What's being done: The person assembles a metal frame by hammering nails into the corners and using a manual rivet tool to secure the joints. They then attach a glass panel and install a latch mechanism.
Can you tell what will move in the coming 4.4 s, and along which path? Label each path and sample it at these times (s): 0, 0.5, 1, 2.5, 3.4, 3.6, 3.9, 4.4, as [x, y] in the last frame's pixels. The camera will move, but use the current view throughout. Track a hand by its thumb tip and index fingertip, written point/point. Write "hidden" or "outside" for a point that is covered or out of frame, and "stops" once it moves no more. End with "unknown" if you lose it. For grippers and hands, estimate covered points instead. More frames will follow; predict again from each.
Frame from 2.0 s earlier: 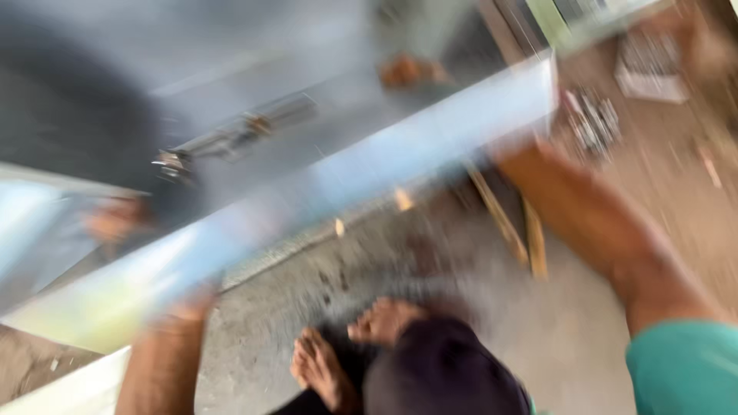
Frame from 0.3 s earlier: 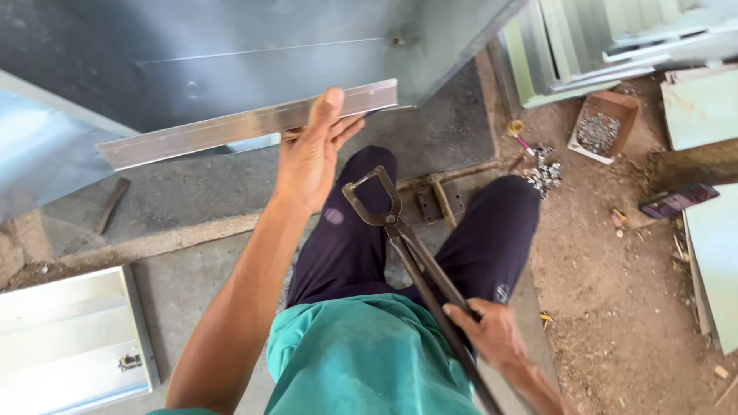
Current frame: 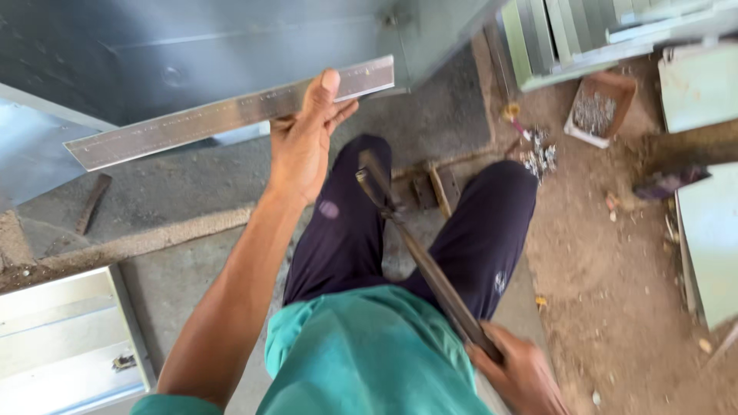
long-handled rivet tongs: [417, 248] [436, 182] [428, 199] [388, 274] [443, 241] [438, 197] [438, 190] [433, 203]
plain metal door panel: [236, 115] [225, 87] [225, 106] [298, 66] [441, 50] [450, 43] [450, 49] [453, 59]
left hand: [330, 84]/[337, 72] [325, 57]/[338, 49] [328, 82]/[333, 66] [110, 154]/[192, 138] [306, 57]/[336, 60] [311, 57]/[334, 55] [319, 62]/[330, 52] [322, 80]/[339, 84]
right hand: [469, 349]/[477, 325] [501, 348]/[520, 318] [465, 341]/[485, 316] [400, 111]/[415, 92] [488, 359]/[506, 330] [495, 348]/[518, 319] [466, 317]/[479, 293] [450, 315]/[466, 274]

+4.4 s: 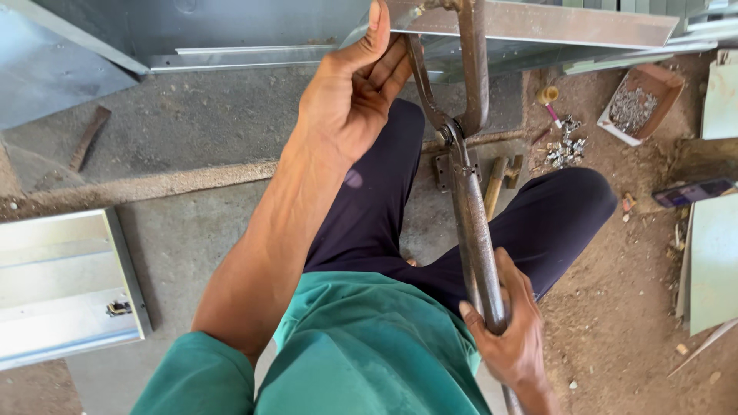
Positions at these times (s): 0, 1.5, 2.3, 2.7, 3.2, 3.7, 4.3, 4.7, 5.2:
long-handled rivet tongs: [466, 190] [445, 192] [425, 222] [439, 234] [450, 180] [453, 178] [451, 173] [423, 257] [392, 224]
plain metal door panel: [530, 28] outside stops
metal door panel with bolts and edge hole: [52, 71] outside [52, 158] [195, 118] [253, 69] [250, 55] [254, 42] [341, 0] [458, 110]
left hand: [375, 36]/[389, 43] outside [79, 180]/[71, 185] [275, 110]/[241, 103] [358, 38]/[365, 21] [355, 31]/[370, 22] [364, 14]/[359, 9] [23, 49]/outside [313, 118]/[321, 115]
right hand: [476, 313]/[498, 272] [487, 253]/[483, 254] [457, 305]/[466, 280] [478, 331]/[494, 306] [486, 318]/[505, 287] [476, 297]/[493, 271] [490, 296]/[502, 290] [455, 97]/[518, 49] [408, 246]/[418, 234]

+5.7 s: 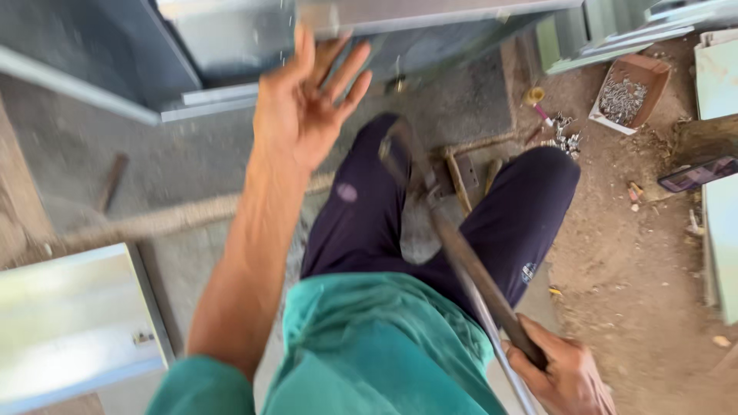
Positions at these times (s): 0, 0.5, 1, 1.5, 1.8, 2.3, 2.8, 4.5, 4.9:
sheet metal cabinet frame: [173, 52] [173, 52] [173, 52] [173, 52] [173, 52] [173, 52] outside hidden outside
long-handled rivet tongs: [461, 254] [439, 174] [438, 182] [442, 198] [486, 250] [499, 246] hidden hidden [515, 223]
metal door panel with bolts and edge hole: [444, 25] [450, 18] [451, 20] [466, 47] [451, 50] [308, 17] outside hidden hidden
left hand: [299, 40]/[324, 32] [312, 40]/[327, 30] [312, 42]/[328, 27] [336, 93]/[298, 59] [336, 61]/[318, 63] outside outside outside outside
right hand: [504, 344]/[516, 313] [482, 298]/[492, 269] [470, 285]/[485, 257] [476, 300]/[478, 272] [565, 351]/[572, 334] [499, 300]/[503, 296] outside unknown

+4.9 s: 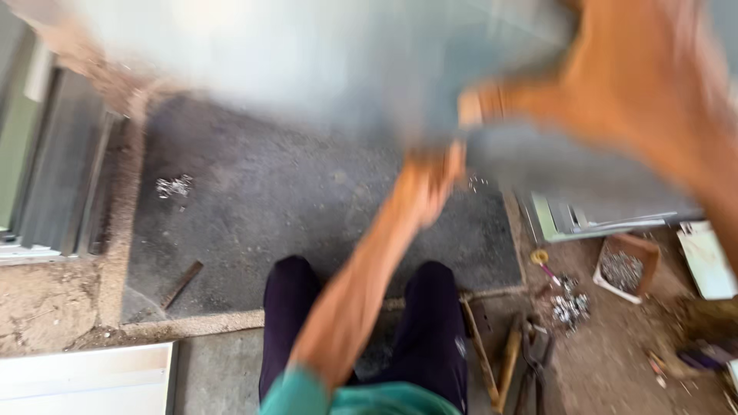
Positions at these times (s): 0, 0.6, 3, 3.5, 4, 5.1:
sheet metal cabinet frame: [357, 63] [332, 190] [312, 168] [353, 160] [336, 159] [323, 147]
left hand: [445, 149]/[448, 138] [364, 255]/[363, 248] unknown

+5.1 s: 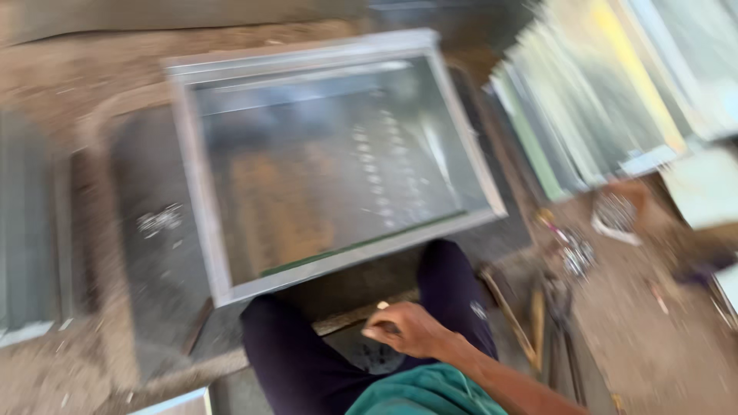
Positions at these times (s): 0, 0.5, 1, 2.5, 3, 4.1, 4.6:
shiny metal door panel with small bolts: [179, 406] outside outside [126, 172] [318, 155] [287, 190] [283, 169]

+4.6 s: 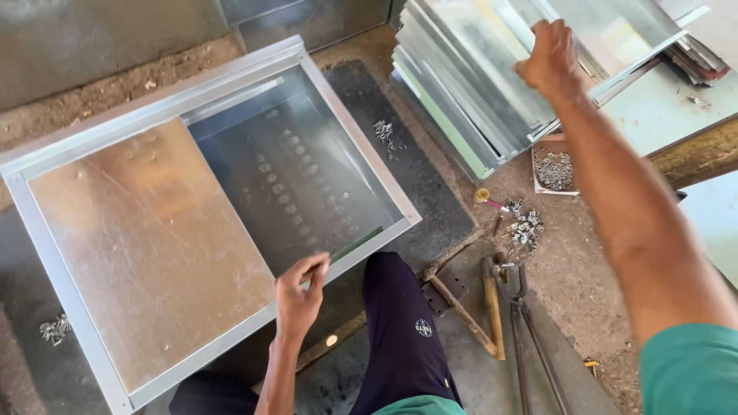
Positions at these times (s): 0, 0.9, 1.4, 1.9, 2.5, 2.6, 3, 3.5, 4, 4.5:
metal door panel with sliding latch: [588, 40] [322, 171] [284, 173] [298, 185] [296, 212] [279, 206] [272, 197] [293, 189] [295, 180] [295, 180]
small hammer with thin wooden handle: [461, 314] [461, 314] [461, 314] [461, 314] [463, 235] [447, 215] [430, 179] [475, 203] [440, 315] [440, 315]
hammer with thick wooden handle: [494, 309] [494, 309] [494, 309] [494, 309] [494, 309] [494, 309] [494, 309] [494, 309] [489, 303] [495, 286]
left hand: [323, 265]/[323, 253] [277, 211]/[246, 190] [256, 223]/[222, 210] [263, 211]/[222, 208] [235, 197]/[229, 209] [228, 206]/[224, 219] [229, 212]/[201, 220] [257, 205]/[220, 206] [266, 255]/[245, 239] [273, 290]/[260, 266]
right hand: [516, 59]/[544, 4] [395, 171]/[401, 177] [358, 172]/[361, 156] [434, 215]/[431, 211] [477, 273]/[476, 247] [462, 244]/[449, 214] [416, 181]/[410, 178] [486, 222]/[480, 199] [477, 320]/[497, 305] [481, 296]/[482, 308]

